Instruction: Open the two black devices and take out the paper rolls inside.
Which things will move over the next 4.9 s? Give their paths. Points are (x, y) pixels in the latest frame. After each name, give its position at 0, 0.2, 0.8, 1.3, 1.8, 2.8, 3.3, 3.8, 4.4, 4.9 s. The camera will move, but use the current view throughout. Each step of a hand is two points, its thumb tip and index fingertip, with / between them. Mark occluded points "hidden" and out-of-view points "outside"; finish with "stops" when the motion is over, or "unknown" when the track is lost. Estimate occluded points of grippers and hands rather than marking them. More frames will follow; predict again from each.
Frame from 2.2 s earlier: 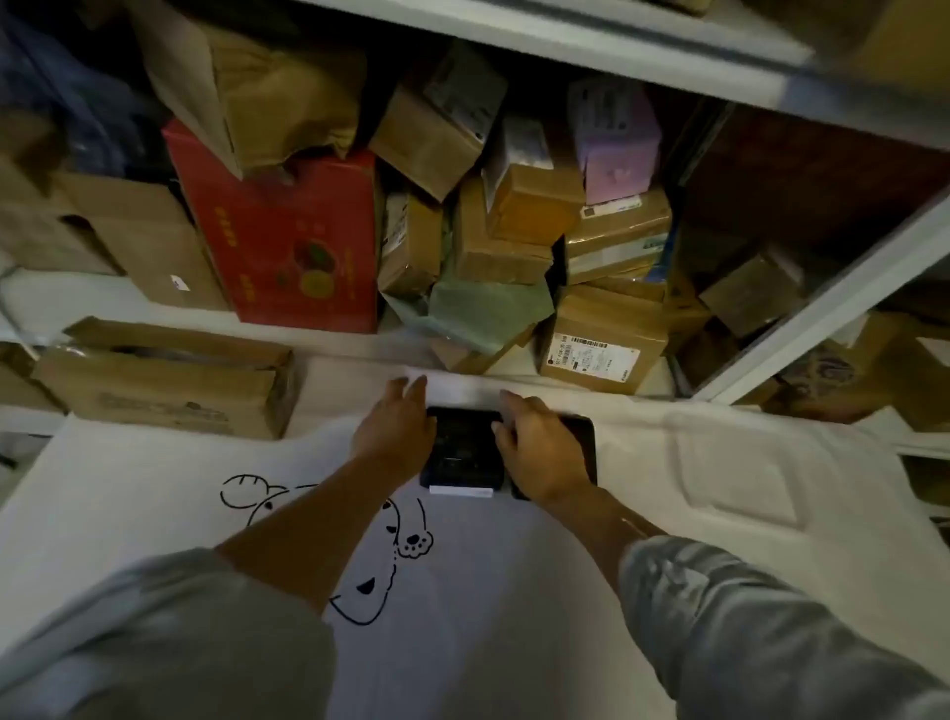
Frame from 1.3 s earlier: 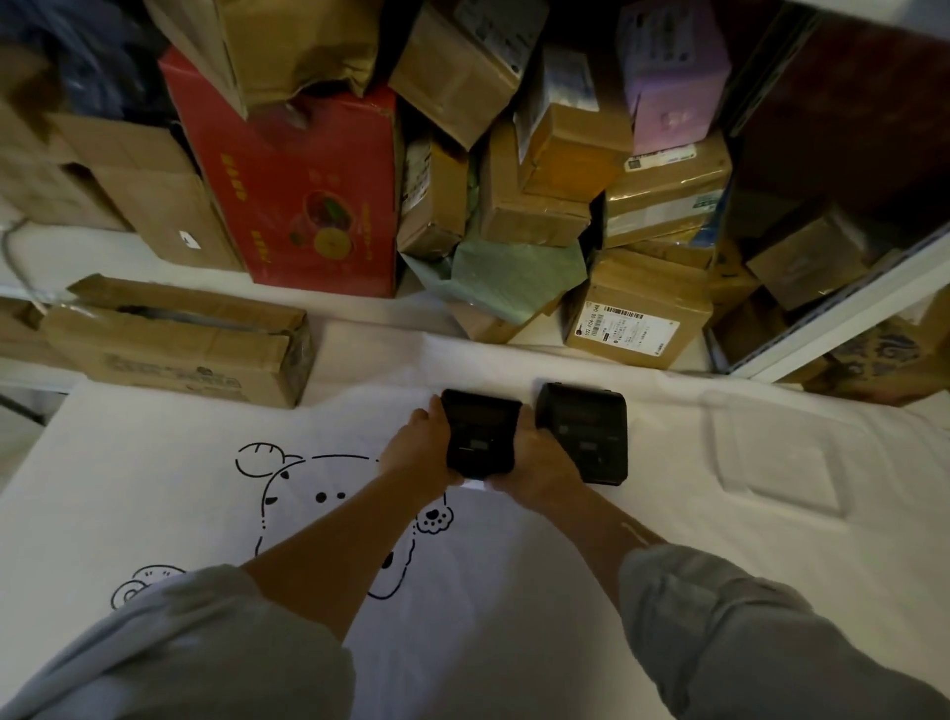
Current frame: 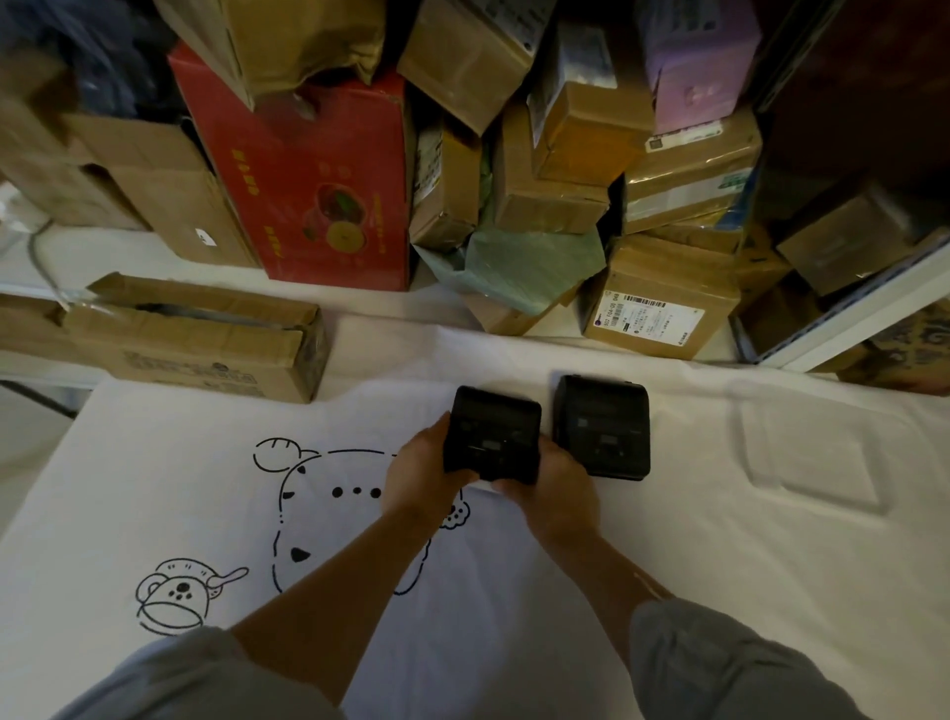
black portable printer: (494, 435) (492, 435) (491, 422) (492, 422) (501, 421) (498, 410) (496, 411) (503, 408) stops
white paper roll: hidden hidden hidden hidden (492, 466) (490, 441) (494, 439) (513, 436) stops
left hand: (478, 459)/(465, 414) (477, 457)/(446, 385) (474, 447)/(443, 367) (474, 446)/(447, 372) (491, 429)/(459, 362) (475, 353)/(446, 326) (489, 338)/(460, 322) (585, 450)/(569, 398) (599, 462)/(577, 415) (593, 460)/(575, 406)
right hand: (492, 474)/(519, 436) (495, 463)/(542, 397) (489, 454)/(526, 389) (489, 452)/(517, 398) (510, 439)/(537, 422) (516, 431)/(521, 417) (591, 451)/(637, 396) (604, 462)/(627, 419) (621, 470)/(635, 419) (619, 468)/(633, 423)

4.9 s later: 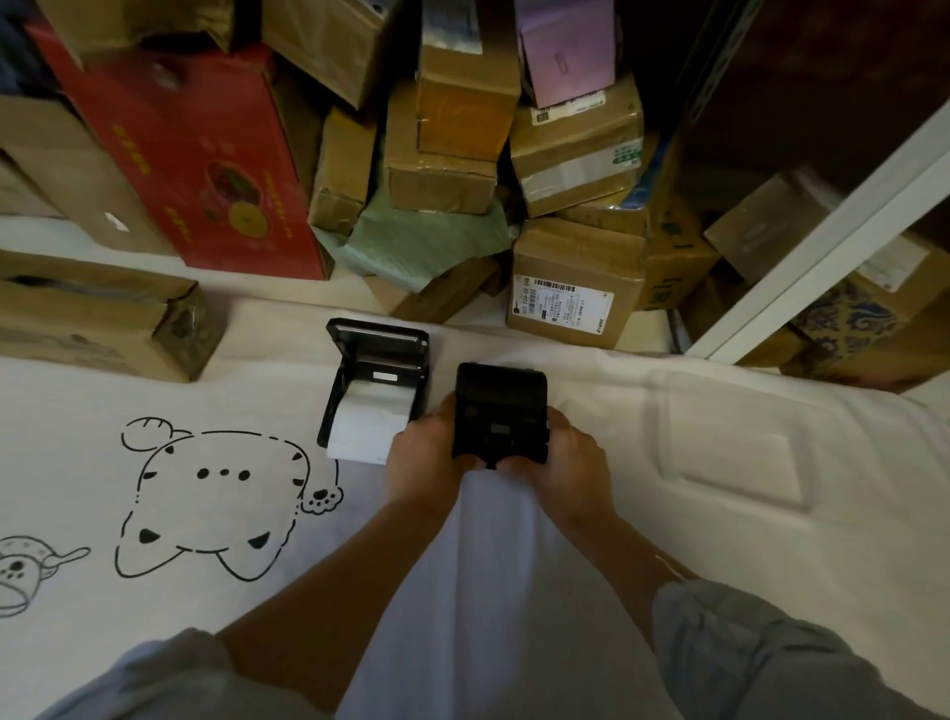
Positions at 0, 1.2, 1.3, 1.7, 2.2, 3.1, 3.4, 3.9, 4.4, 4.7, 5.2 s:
black portable printer: (502, 414) (500, 405) (498, 404) (498, 392) stops
white paper roll: hidden (492, 431) (492, 431) (492, 431) (492, 431) (487, 430) (491, 431) (488, 415) (485, 405) (491, 393) (489, 405)
left hand: (479, 446)/(464, 389) (487, 395)/(475, 355) (485, 368)/(476, 350) (490, 303)/(479, 310) (471, 313)/(482, 307) (471, 432)/(474, 403) (470, 434)/(473, 397) (477, 401)/(471, 410) (470, 395)/(471, 398) (464, 400)/(464, 384) (458, 385)/(459, 393)
right hand: (502, 454)/(525, 407) (555, 372)/(539, 383) (580, 382)/(558, 388) (540, 451)/(519, 423) (534, 460)/(519, 426) (507, 417)/(511, 414) (496, 443)/(511, 412) (513, 409)/(515, 414) (496, 408)/(499, 396) (510, 385)/(511, 390) (513, 412)/(498, 388)

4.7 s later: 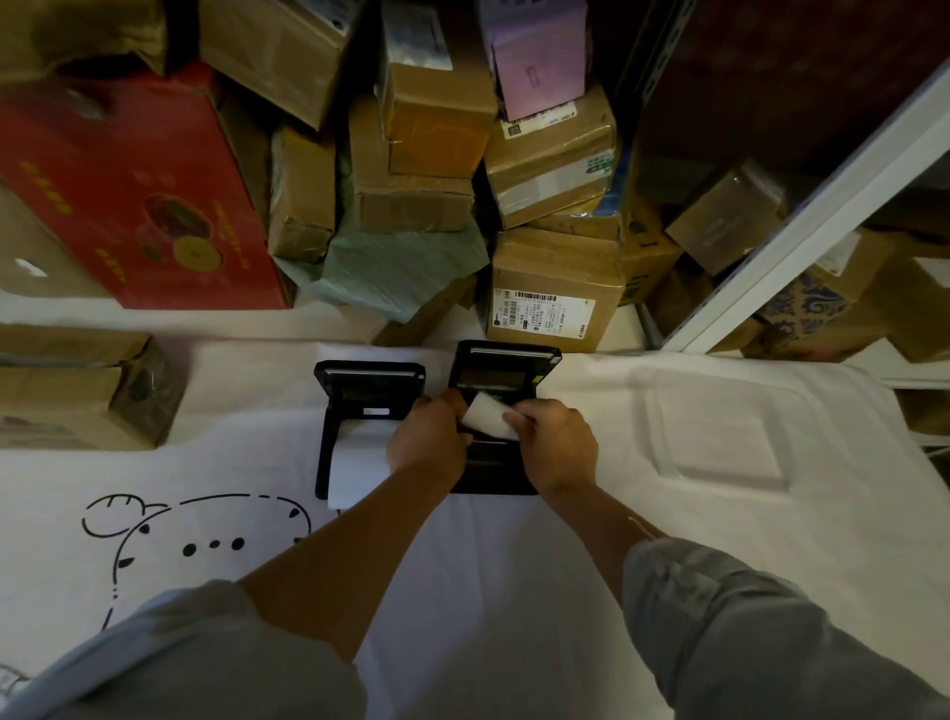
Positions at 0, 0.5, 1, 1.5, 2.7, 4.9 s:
white paper roll: (359, 462) (359, 462) (359, 462) (359, 462) (359, 462) (684, 423)
white paper roll: (491, 417) (493, 431) (497, 449) (650, 419) (681, 436) hidden
left hand: (464, 427)/(460, 409) (457, 413)/(459, 422) (469, 439)/(461, 408) (617, 415)/(633, 402) (653, 420)/(648, 398) (630, 415)/(627, 408)
right hand: (510, 406)/(508, 409) (516, 434)/(497, 411) (534, 440)/(507, 427) (665, 423)/(666, 414) (687, 391)/(678, 414) (719, 414)/(715, 410)

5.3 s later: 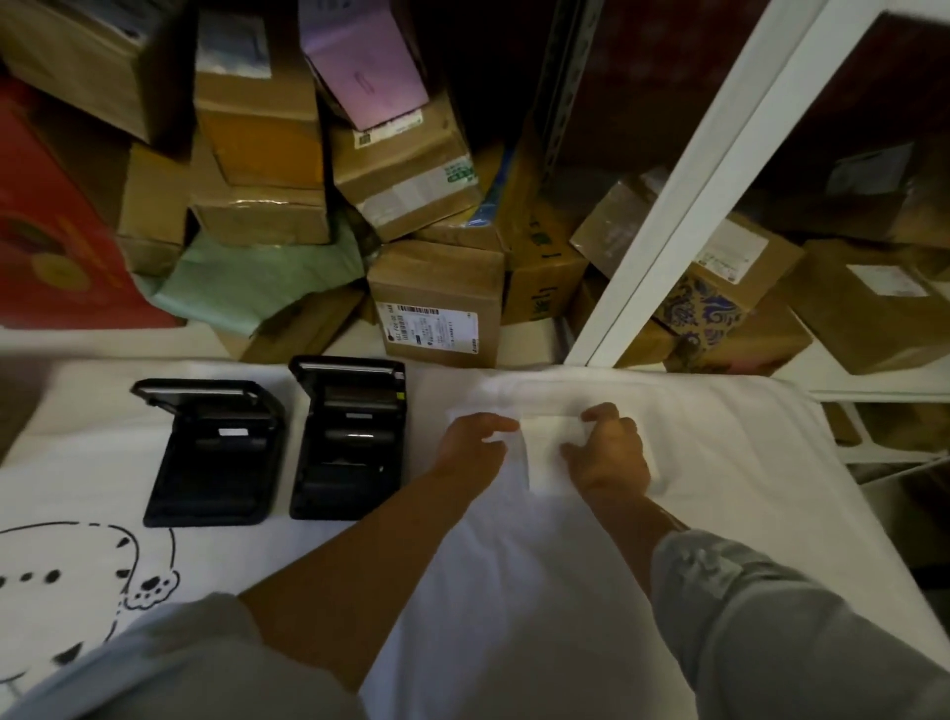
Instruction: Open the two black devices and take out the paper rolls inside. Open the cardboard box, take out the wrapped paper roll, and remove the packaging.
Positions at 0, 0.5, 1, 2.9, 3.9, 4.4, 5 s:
black portable printer: (214, 454) (211, 445) (243, 436) stops
left hand: (495, 443)/(515, 427) (276, 453)/(253, 420) (252, 508)/(263, 432) outside outside outside outside
right hand: (562, 434)/(589, 413) (332, 466)/(394, 407) (290, 481)/(386, 404) outside outside/(19, 446) outside/(22, 434) outside

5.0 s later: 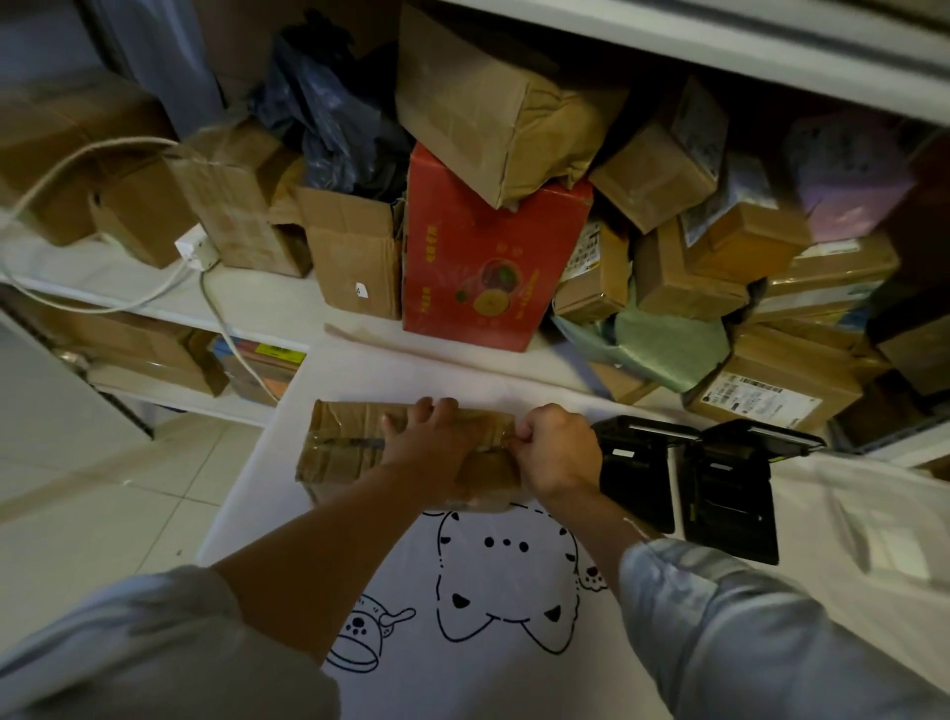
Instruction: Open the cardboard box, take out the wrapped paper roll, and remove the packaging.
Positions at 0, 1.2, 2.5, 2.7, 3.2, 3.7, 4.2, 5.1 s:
long brown cardboard box: (413, 454) (410, 458) (372, 459) (367, 459) (373, 462) (391, 435) (390, 395) (396, 396)
left hand: (476, 496)/(490, 415) (479, 497)/(499, 416) (342, 358)/(280, 354) (360, 410)/(309, 342) (340, 430)/(336, 359) (305, 392)/(287, 377) (327, 391)/(354, 349) (366, 407)/(373, 371)
right hand: (512, 434)/(519, 439) (502, 431)/(509, 434) (459, 427)/(458, 408) (413, 427)/(398, 385) (408, 428)/(397, 409) (441, 385)/(429, 387) (455, 375)/(450, 361) (466, 410)/(455, 397)

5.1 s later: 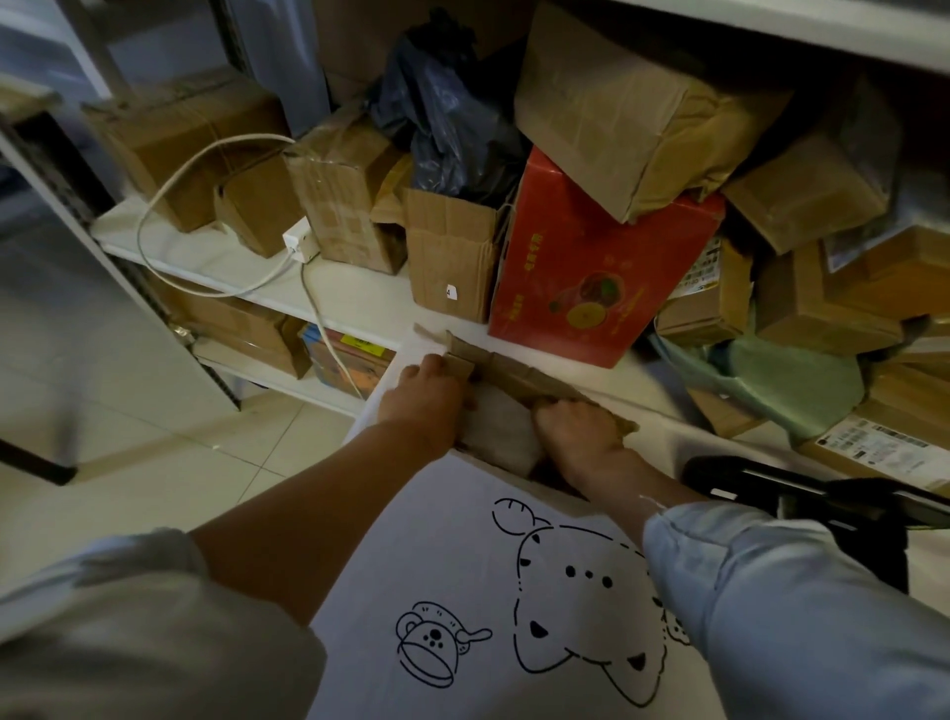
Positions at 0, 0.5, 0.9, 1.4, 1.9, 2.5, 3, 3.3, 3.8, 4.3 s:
long brown cardboard box: (508, 420) (528, 416) (551, 443) (551, 443) (534, 412) (523, 406) (555, 412) stops
crumpled white packing sheet: (500, 423) (523, 372) (555, 357) (555, 509) (527, 518) (527, 518) (527, 518) (527, 518) (527, 518) hidden
plastic-wrapped paper roll: hidden hidden hidden hidden (516, 437) (515, 385) (587, 467) (587, 514) (612, 541) (612, 581)
left hand: (457, 416)/(465, 380) (485, 409)/(468, 345) (537, 404)/(528, 331) (504, 532)/(519, 478) (528, 460)/(530, 417) (485, 423)/(481, 413) (539, 423)/(546, 399) (581, 475)/(555, 450) (624, 520)/(618, 482) (612, 539)/(620, 509)
right hand: (557, 430)/(545, 414) (547, 366)/(536, 356) (601, 329)/(556, 331) (536, 410)/(517, 397) (514, 436)/(515, 425) (521, 381)/(526, 392) (588, 496)/(583, 467) (591, 554)/(598, 522) (623, 558)/(635, 532) (639, 561)/(631, 552)

